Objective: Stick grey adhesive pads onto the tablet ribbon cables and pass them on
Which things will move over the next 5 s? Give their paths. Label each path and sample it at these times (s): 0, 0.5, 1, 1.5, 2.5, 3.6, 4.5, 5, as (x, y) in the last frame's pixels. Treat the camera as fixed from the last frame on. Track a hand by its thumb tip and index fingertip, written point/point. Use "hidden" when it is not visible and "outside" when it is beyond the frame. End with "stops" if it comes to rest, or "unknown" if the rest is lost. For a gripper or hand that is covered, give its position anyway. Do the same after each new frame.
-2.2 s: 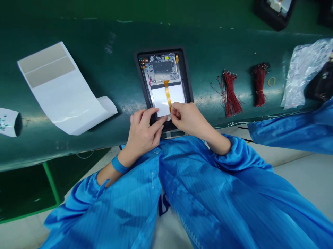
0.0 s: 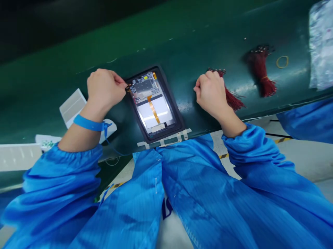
open tablet in black tray: (153, 104) (153, 104) (153, 104) (153, 104) (153, 104) (153, 104) (153, 104) (152, 96)
grey adhesive pad: (158, 127) (158, 127) (158, 127) (158, 127) (158, 127) (158, 127) (156, 123) (155, 120)
left hand: (124, 84)/(122, 87) (36, 129)/(34, 130) (54, 142)/(49, 147) (46, 148)/(44, 147) (44, 150)/(39, 150) (157, 140)/(160, 138) (163, 137)/(172, 130) (134, 142)/(140, 132)
right hand: (196, 87)/(196, 88) (194, 101)/(193, 99) (175, 113)/(175, 113) (176, 116)/(175, 116) (176, 119)/(174, 117) (168, 126)/(171, 129) (178, 116)/(175, 115) (162, 127)/(164, 127)

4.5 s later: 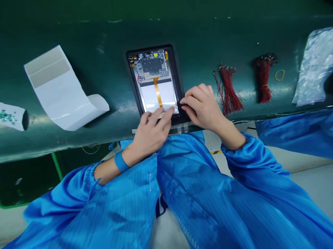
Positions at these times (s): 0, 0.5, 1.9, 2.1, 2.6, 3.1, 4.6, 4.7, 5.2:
open tablet in black tray: (156, 84) (156, 79) outside stops
open tablet in black tray: hidden hidden hidden hidden hidden outside (166, 87) stops
white backing sheet with grey pads: (61, 91) (61, 91) (61, 91) (61, 91) (61, 91) (61, 91) (92, 137) (95, 134) (97, 127)
left hand: (165, 126)/(174, 121) (131, 127)/(143, 115) outside outside outside (133, 61)/(136, 55) (61, 138)/(30, 118) (58, 131)/(59, 123) (46, 110)/(63, 122)
right hand: (185, 106)/(181, 105) (163, 116)/(165, 117) (161, 48)/(161, 40) (159, 48)/(160, 42) (155, 46)/(150, 46) (131, 18)/(129, 13) (81, 123)/(86, 123) (84, 118)/(92, 121) (109, 105)/(94, 101)

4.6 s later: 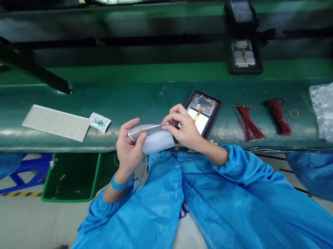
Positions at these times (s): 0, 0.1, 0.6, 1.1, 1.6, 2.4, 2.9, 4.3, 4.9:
white backing sheet with grey pads: (153, 138) (155, 137) (157, 132) (151, 127) (132, 121) stops
grey adhesive pad: hidden hidden hidden (176, 112) (212, 98) (196, 130) (195, 130) (199, 130) (199, 130)
left hand: (147, 133)/(139, 121) (147, 129)/(144, 126) (147, 118)/(145, 126) (140, 105)/(136, 112) (177, 126)/(177, 117) (182, 132)/(180, 123) (189, 138)/(196, 131) (189, 139)/(193, 133) (197, 132)/(201, 129)
right hand: (161, 125)/(162, 126) (163, 123)/(164, 126) (172, 119)/(163, 117) (184, 109)/(181, 111) (210, 114)/(213, 103) (199, 129)/(200, 132) (200, 130)/(200, 132) (233, 110)/(232, 111) (229, 108)/(228, 110)

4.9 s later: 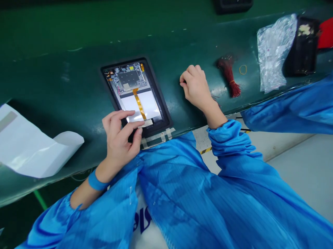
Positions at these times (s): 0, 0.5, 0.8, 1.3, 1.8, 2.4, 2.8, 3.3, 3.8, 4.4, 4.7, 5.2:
left hand: (141, 130)/(144, 125) (137, 128)/(142, 126) (148, 124)/(150, 123) (147, 126)/(146, 128) (144, 135)/(147, 128) (150, 134)/(154, 127) (147, 137)/(153, 127) (143, 139)/(140, 124) (125, 116)/(125, 110) (99, 74)/(103, 73) (96, 77)/(102, 75) (105, 74)/(105, 73)
right hand: (178, 82)/(180, 84) (180, 84)/(178, 88) (167, 107)/(165, 106) (153, 121)/(155, 123) (157, 123)/(161, 126) (158, 122)/(158, 126) (159, 121)/(155, 122) (158, 125)/(149, 121) (161, 116)/(153, 114) (163, 107)/(157, 107) stops

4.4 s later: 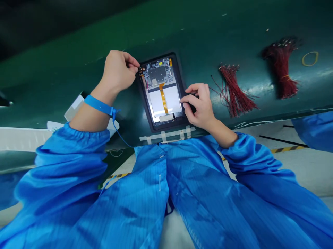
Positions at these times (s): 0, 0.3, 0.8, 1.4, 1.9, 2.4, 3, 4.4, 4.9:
open tablet in black tray: (162, 92) (162, 92) (162, 92) (163, 90) (166, 19) outside outside stops
open tablet in black tray: hidden hidden hidden hidden outside outside outside outside (40, 19)
grey adhesive pad: (166, 118) (166, 118) (166, 118) (165, 118) hidden hidden outside outside hidden
left hand: (134, 71)/(137, 70) (132, 74)/(136, 72) (138, 71)/(139, 70) (131, 67)/(127, 69) (52, 132)/(50, 133) (69, 132)/(57, 133) (48, 132)/(53, 130) (6, 40)/outside (64, 55)/(71, 57)
right hand: (185, 104)/(180, 103) (184, 105)/(180, 104) (183, 105)/(180, 104) (170, 128)/(170, 125) (156, 61)/(161, 52) (176, 16)/(198, 17) (148, 97)/(149, 95) (129, 113)/(124, 112) (130, 89)/(123, 78)

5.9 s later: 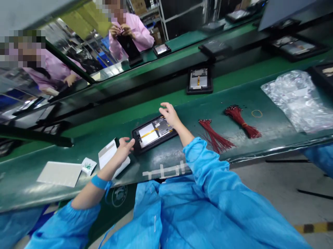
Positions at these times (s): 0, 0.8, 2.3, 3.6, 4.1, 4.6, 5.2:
open tablet in black tray: (155, 132) (162, 146) (159, 141) (159, 141) (159, 141) (163, 142) (164, 148)
white backing sheet with grey pads: (111, 156) (111, 156) (132, 169) (142, 171) (130, 168) (111, 154) (111, 154)
grey adhesive pad: hidden hidden hidden hidden (127, 157) (173, 137) (168, 129)
left hand: (134, 138)/(129, 140) (149, 163)/(148, 158) (118, 166)/(102, 154) (124, 163)/(128, 159) unknown
right hand: (160, 107)/(160, 105) (165, 121)/(168, 118) (131, 163)/(132, 151) (134, 153)/(132, 154) (133, 157)/(134, 158) (172, 152)/(177, 132) (169, 145)/(174, 134)

